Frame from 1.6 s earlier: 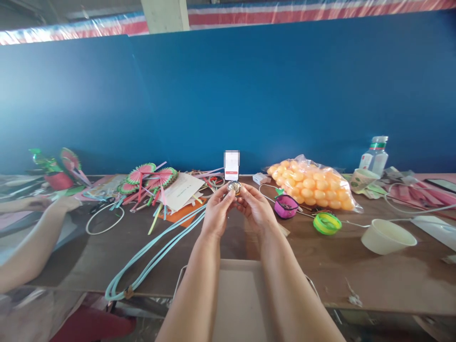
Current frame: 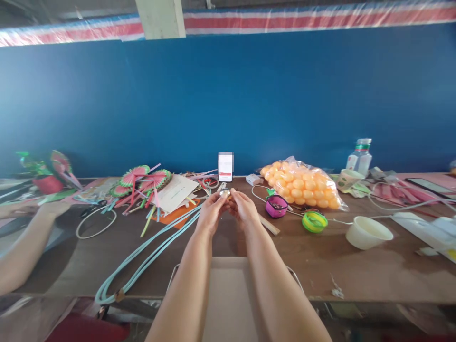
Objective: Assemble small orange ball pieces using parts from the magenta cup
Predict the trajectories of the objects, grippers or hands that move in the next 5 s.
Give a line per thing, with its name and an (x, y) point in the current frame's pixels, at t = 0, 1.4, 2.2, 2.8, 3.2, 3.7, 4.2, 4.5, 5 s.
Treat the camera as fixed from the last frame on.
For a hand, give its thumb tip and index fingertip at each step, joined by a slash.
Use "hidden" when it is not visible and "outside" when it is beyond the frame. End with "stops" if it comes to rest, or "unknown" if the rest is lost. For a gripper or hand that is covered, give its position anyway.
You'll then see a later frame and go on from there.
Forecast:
small metal part: hidden hidden (269, 188) (231, 195) (235, 194) (235, 196) (233, 194) hidden hidden
left hand: (228, 193)/(227, 192) (226, 196)/(224, 197) (227, 194)/(224, 198) (220, 190)/(222, 191) (229, 186)/(229, 186) stops
right hand: (230, 188)/(230, 192) (279, 207)/(276, 202) (269, 193)/(272, 191) (233, 184)/(236, 185) (234, 182)/(238, 182) (235, 188)/(239, 188) (232, 188)/(236, 188) stops

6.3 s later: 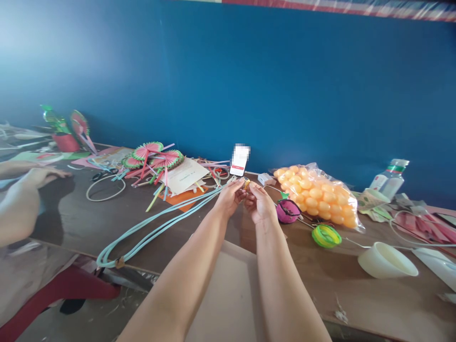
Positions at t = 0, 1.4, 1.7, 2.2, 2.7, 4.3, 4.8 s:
small orange ball piece: (247, 184) (246, 188) (245, 188) (246, 188) (247, 188) (246, 186) (234, 188)
left hand: (245, 178)/(245, 182) (247, 178)/(246, 182) (247, 178)/(246, 182) (249, 178)/(247, 183) (251, 180)/(248, 185) (247, 178)/(245, 184) (232, 180)/(233, 186)
right hand: (248, 182)/(252, 184) (248, 184)/(252, 185) (249, 184)/(251, 185) (248, 183)/(251, 185) (248, 184)/(251, 187) (250, 182)/(253, 187) (251, 209)/(253, 201)

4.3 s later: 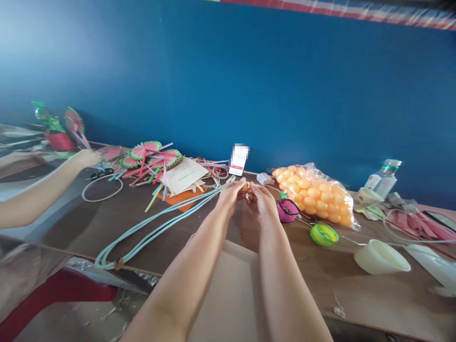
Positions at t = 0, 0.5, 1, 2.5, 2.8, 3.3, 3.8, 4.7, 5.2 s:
small orange ball piece: (247, 186) (234, 188) (225, 187) (223, 183) stops
wooden-handled hammer: hidden (250, 204) (246, 185) (248, 195) stops
left hand: (247, 177)/(245, 184) (232, 180)/(233, 186) (220, 182)/(222, 184) (215, 178)/(217, 179) stops
right hand: (251, 181)/(253, 187) (250, 208)/(252, 201) (248, 197)/(248, 188) (250, 201)/(246, 193) stops

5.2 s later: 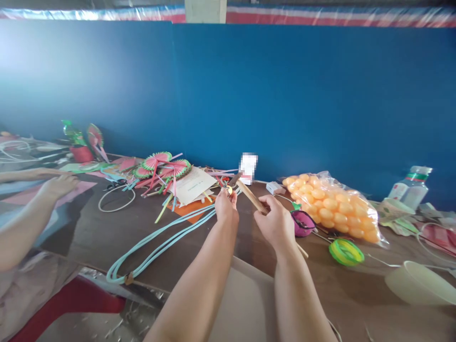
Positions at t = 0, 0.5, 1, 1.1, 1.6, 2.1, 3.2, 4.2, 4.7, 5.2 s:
small orange ball piece: (229, 191) (231, 191) (231, 190) (230, 190) (230, 190) (231, 191) (256, 196) (257, 197) stops
wooden-handled hammer: (258, 205) (259, 206) (258, 204) (260, 202) (258, 205) (267, 201) (265, 228) stops
left hand: (223, 187)/(225, 188) (224, 188)/(225, 187) (224, 187)/(226, 187) (224, 187)/(226, 187) (224, 187)/(226, 187) (224, 188)/(226, 189) (252, 190)/(255, 193) (254, 191)/(257, 188) (257, 191)/(260, 189) (260, 190)/(261, 192)
right hand: (262, 212)/(257, 202) (261, 212)/(257, 203) (261, 211)/(257, 203) (261, 211)/(258, 202) (261, 212)/(257, 203) (267, 208)/(266, 199) (261, 193)/(257, 191) (261, 193)/(258, 191) (262, 193)/(260, 192) (263, 192)/(262, 194)

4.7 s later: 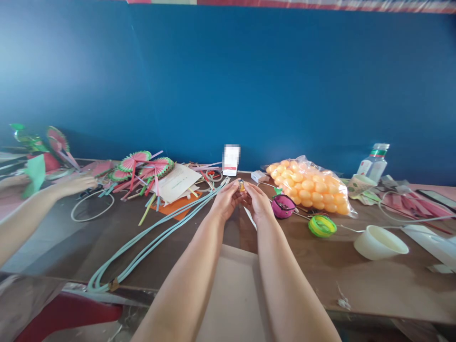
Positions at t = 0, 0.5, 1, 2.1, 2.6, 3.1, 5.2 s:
right hand: (244, 183)/(243, 183) (245, 182)/(244, 184) (246, 180)/(244, 185) (244, 183)/(244, 185) (244, 182)/(245, 185) (247, 180)/(245, 184) (281, 205)/(285, 206)

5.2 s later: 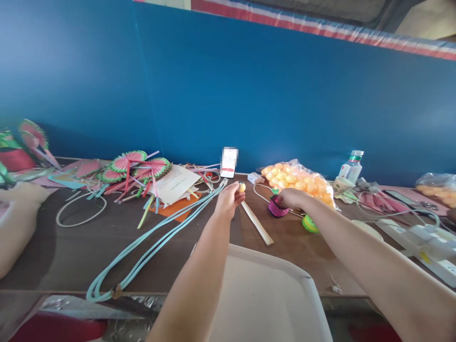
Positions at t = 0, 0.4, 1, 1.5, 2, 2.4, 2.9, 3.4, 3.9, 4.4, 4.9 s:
small orange ball piece: (242, 187) (242, 189) (227, 184) (226, 187) (231, 188) (231, 188) (231, 187) (232, 187) (234, 187) stops
small metal part: hidden (281, 194) (242, 180) (237, 191) (237, 194) (235, 193) (235, 193) (235, 192) (241, 192) stops
left hand: (239, 182)/(240, 184) (237, 183)/(239, 185) (221, 182)/(225, 183) (220, 184)/(224, 185) (226, 183)/(229, 186) (228, 182)/(230, 185) (228, 182)/(230, 185) (228, 182)/(229, 185) (232, 183)/(230, 181) (234, 184)/(233, 179) (236, 181)/(234, 179)
right hand: (278, 205)/(282, 205) (282, 197)/(283, 198) (242, 178)/(242, 180) (239, 189)/(237, 191) (239, 196)/(236, 198) (237, 194)/(234, 198) (235, 195)/(235, 194) (237, 194)/(236, 193) (241, 185)/(243, 185) stops

